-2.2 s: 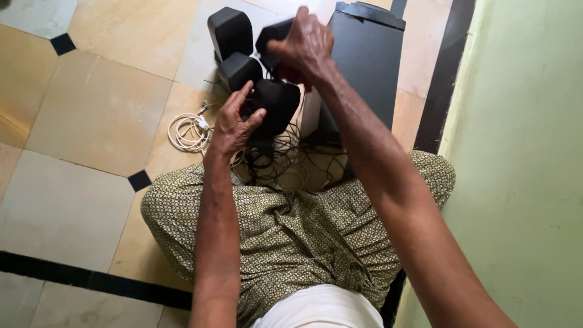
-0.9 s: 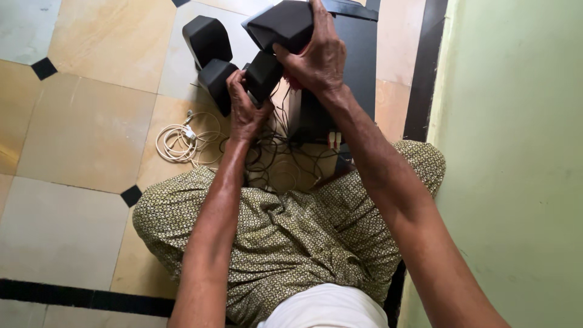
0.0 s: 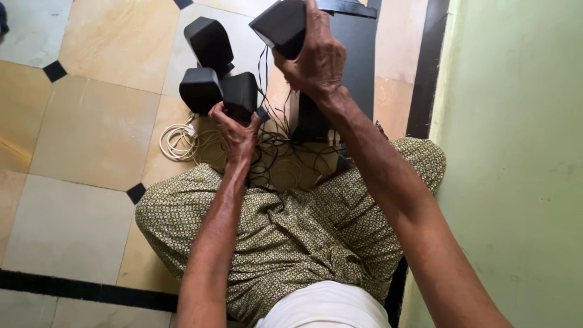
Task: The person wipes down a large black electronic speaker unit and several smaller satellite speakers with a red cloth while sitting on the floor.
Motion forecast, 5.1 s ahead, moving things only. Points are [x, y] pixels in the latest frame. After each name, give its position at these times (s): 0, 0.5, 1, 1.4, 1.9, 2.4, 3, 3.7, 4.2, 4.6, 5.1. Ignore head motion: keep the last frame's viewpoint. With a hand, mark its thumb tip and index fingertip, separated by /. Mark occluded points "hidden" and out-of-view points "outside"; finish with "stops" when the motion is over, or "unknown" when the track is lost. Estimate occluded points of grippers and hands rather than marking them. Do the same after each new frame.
red cloth: [297, 92] [304, 100] [330, 99] [291, 98] [245, 96] [246, 101] [288, 73] [266, 128] [271, 111] [274, 123] [279, 105]
small black satellite speaker: [281, 27] [290, 44] [286, 93] [271, 145] [227, 112] [224, 105] [255, 98] [251, 87] [241, 80] [239, 88] [239, 90]
small black satellite speaker: [240, 95] [242, 100] [229, 104] stops
left hand: [262, 111]/[224, 103] [257, 113]/[223, 100] [236, 115]/[221, 92] [262, 144]/[268, 116] [193, 102]/[238, 83] [183, 100]/[226, 78] [219, 107]/[251, 88] [225, 94]/[249, 77] [221, 97]/[230, 77] [208, 97]/[233, 76] [207, 102]/[231, 82]
right hand: [274, 46]/outside [287, 67]/[329, 13] [306, 119]/[291, 56] [291, 151]/[233, 120] [254, 112]/[255, 91] [255, 122]/[242, 98] [296, 102]/[277, 73] [272, 141]/[258, 135] [267, 142]/[253, 135] [291, 122]/[289, 127] [279, 108]/[280, 108]

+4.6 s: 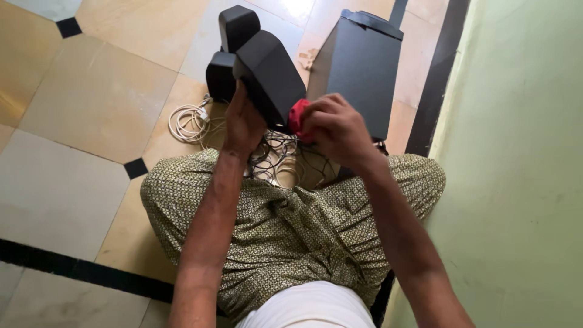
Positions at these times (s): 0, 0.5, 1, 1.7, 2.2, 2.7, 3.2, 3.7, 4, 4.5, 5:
red cloth: [300, 118] [306, 103] [314, 121] [297, 120] [266, 55] [293, 109] [330, 97] [361, 104] [350, 70] [336, 59] [332, 60]
small black satellite speaker: [270, 79] [268, 81] [253, 85] [258, 91] [269, 107] [255, 94] [287, 98] [314, 74] [316, 40] [287, 46] [284, 54]
left hand: [239, 82]/[264, 67] [236, 87]/[261, 72] [216, 89]/[248, 71] [235, 83]/[255, 73] [242, 90]/[259, 88] [223, 84]/[235, 70] [265, 94]/[266, 72] [270, 85]/[270, 57] [273, 105]/[259, 70] [270, 99]/[252, 64] [266, 101]/[255, 69]
right hand: [315, 121]/[314, 124] [305, 106]/[306, 105] [322, 117]/[321, 105] [305, 126]/[295, 113] [285, 60]/[275, 55] [292, 128]/[291, 115] [316, 88]/[320, 62] [321, 83]/[334, 45] [323, 38]/[340, 13] [284, 53]/[302, 33] [284, 62]/[298, 46]

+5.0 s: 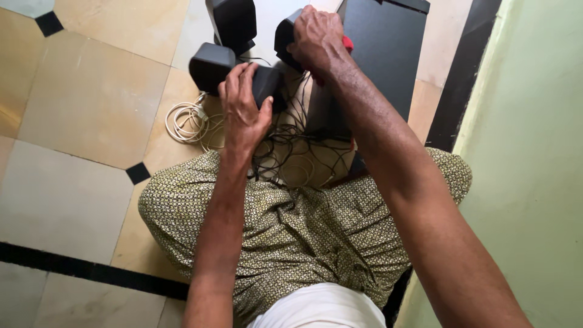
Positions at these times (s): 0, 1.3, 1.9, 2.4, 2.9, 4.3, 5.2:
red cloth: [345, 45] [346, 42] [343, 50] [333, 114] [307, 198] [225, 93] [323, 156]
small black satellite speaker: [290, 38] [290, 38] [288, 55] [295, 71] stops
small black satellite speaker: [265, 86] [260, 81] [262, 81] [254, 100] stops
small black satellite speaker: [211, 67] [211, 67] [211, 67] [204, 67] [182, 61] [222, 128] [288, 166]
left hand: [269, 100]/[254, 65] [279, 94]/[247, 67] [275, 96]/[253, 72] [224, 76]/[162, 49] [206, 66]/[144, 57] [200, 101]/[194, 70] [295, 183]/[251, 134]
right hand: [289, 49]/[305, 28] [292, 43]/[309, 29] [289, 62]/[306, 55] [314, 69]/[317, 64] [311, 158]/[297, 168] [238, 113]/[230, 97] [301, 178]/[324, 141]

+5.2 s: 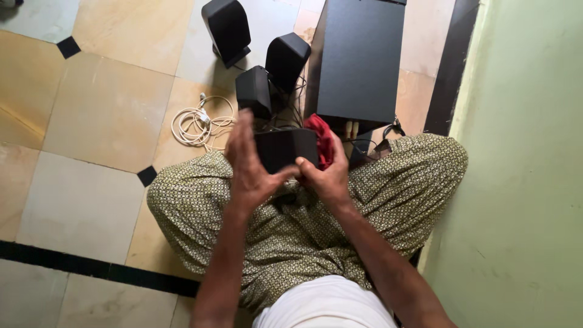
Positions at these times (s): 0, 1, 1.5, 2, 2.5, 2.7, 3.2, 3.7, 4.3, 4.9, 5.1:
red cloth: [320, 138] [250, 135] [265, 131] [281, 128] [299, 124] [243, 132] [276, 72] [295, 58] [288, 102] [349, 5] [307, 26]
small black satellite speaker: [286, 149] [278, 173] [276, 169] [269, 165] [277, 165] [277, 170] [261, 120] [260, 84] [252, 75] [291, 56] [275, 84]
left hand: [294, 167]/[247, 119] [246, 148]/[271, 134] [248, 145]/[273, 136] [237, 147]/[254, 133] [240, 144]/[266, 130] [239, 136]/[263, 123] [236, 95]/[264, 91] [229, 62]/[255, 54] [222, 64]/[249, 49] [251, 113]/[256, 125] [222, 92]/[233, 82]
right hand: [299, 161]/[321, 124] [268, 140]/[252, 126] [290, 139]/[275, 132] [308, 159]/[309, 147] [294, 138]/[300, 119] [258, 140]/[244, 126] [282, 83]/[274, 73] [296, 74]/[288, 63] [260, 118]/[295, 85] [320, 46]/[345, 3] [293, 66]/[305, 15]

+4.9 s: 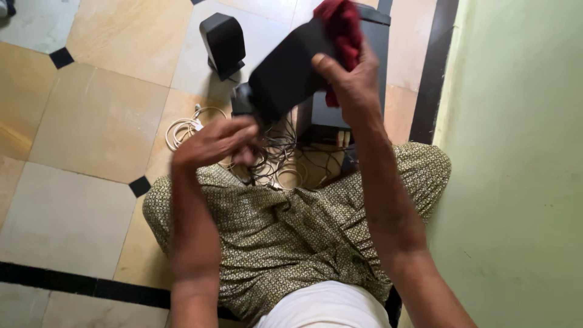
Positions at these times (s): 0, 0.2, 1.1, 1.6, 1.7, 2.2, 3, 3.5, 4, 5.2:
red cloth: [341, 29] [304, 46] [275, 52] [268, 100] [258, 112] [270, 133] [247, 66] [254, 40] [268, 124] [254, 157]
small black satellite speaker: [290, 71] [274, 96] [237, 79] [222, 74] [215, 77] [209, 80] [271, 118] [257, 96] [214, 76] [201, 59]
left hand: [251, 124]/[254, 136] [226, 102]/[235, 95] [201, 77]/[239, 65] [193, 79]/[230, 69] [193, 79]/[228, 67] [189, 85]/[221, 67] [252, 106]/[258, 76] [219, 103]/[231, 84] [188, 100]/[215, 78] [210, 93]/[189, 75]
right hand: [316, 63]/[336, 28] [291, 80]/[302, 37] [276, 86]/[269, 56] [277, 112]/[271, 112] [268, 120]/[263, 120] [283, 129]/[273, 122] [265, 84]/[254, 60] [272, 63]/[261, 58] [273, 131]/[275, 118] [271, 167]/[253, 155]

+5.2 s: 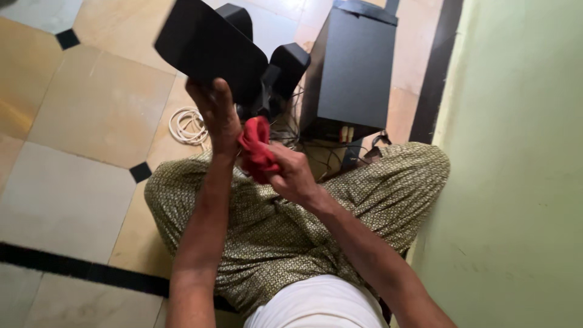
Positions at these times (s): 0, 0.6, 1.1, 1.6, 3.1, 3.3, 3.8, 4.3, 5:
red cloth: [258, 149] [298, 158] [286, 162] [286, 166] [286, 167] [285, 169] [286, 166] [293, 163] [281, 153]
small black satellite speaker: [211, 50] [198, 58] [197, 62] [202, 67] [177, 75] [178, 74] [208, 87] [216, 88] [216, 88]
left hand: [219, 83]/[199, 66] [209, 75]/[175, 71] [206, 77]/[179, 72] [216, 79]/[181, 68] [197, 81]/[160, 90] [200, 84]/[162, 90] [225, 102]/[192, 100] [190, 83]/[175, 68] [228, 44]/[211, 21]
right hand: [274, 160]/[257, 148] [303, 167]/[299, 161] [295, 174]/[288, 161] [297, 177]/[288, 165] [297, 178]/[287, 165] [297, 180]/[287, 166] [299, 179]/[286, 163] [301, 174]/[293, 159] [293, 171]/[285, 153]

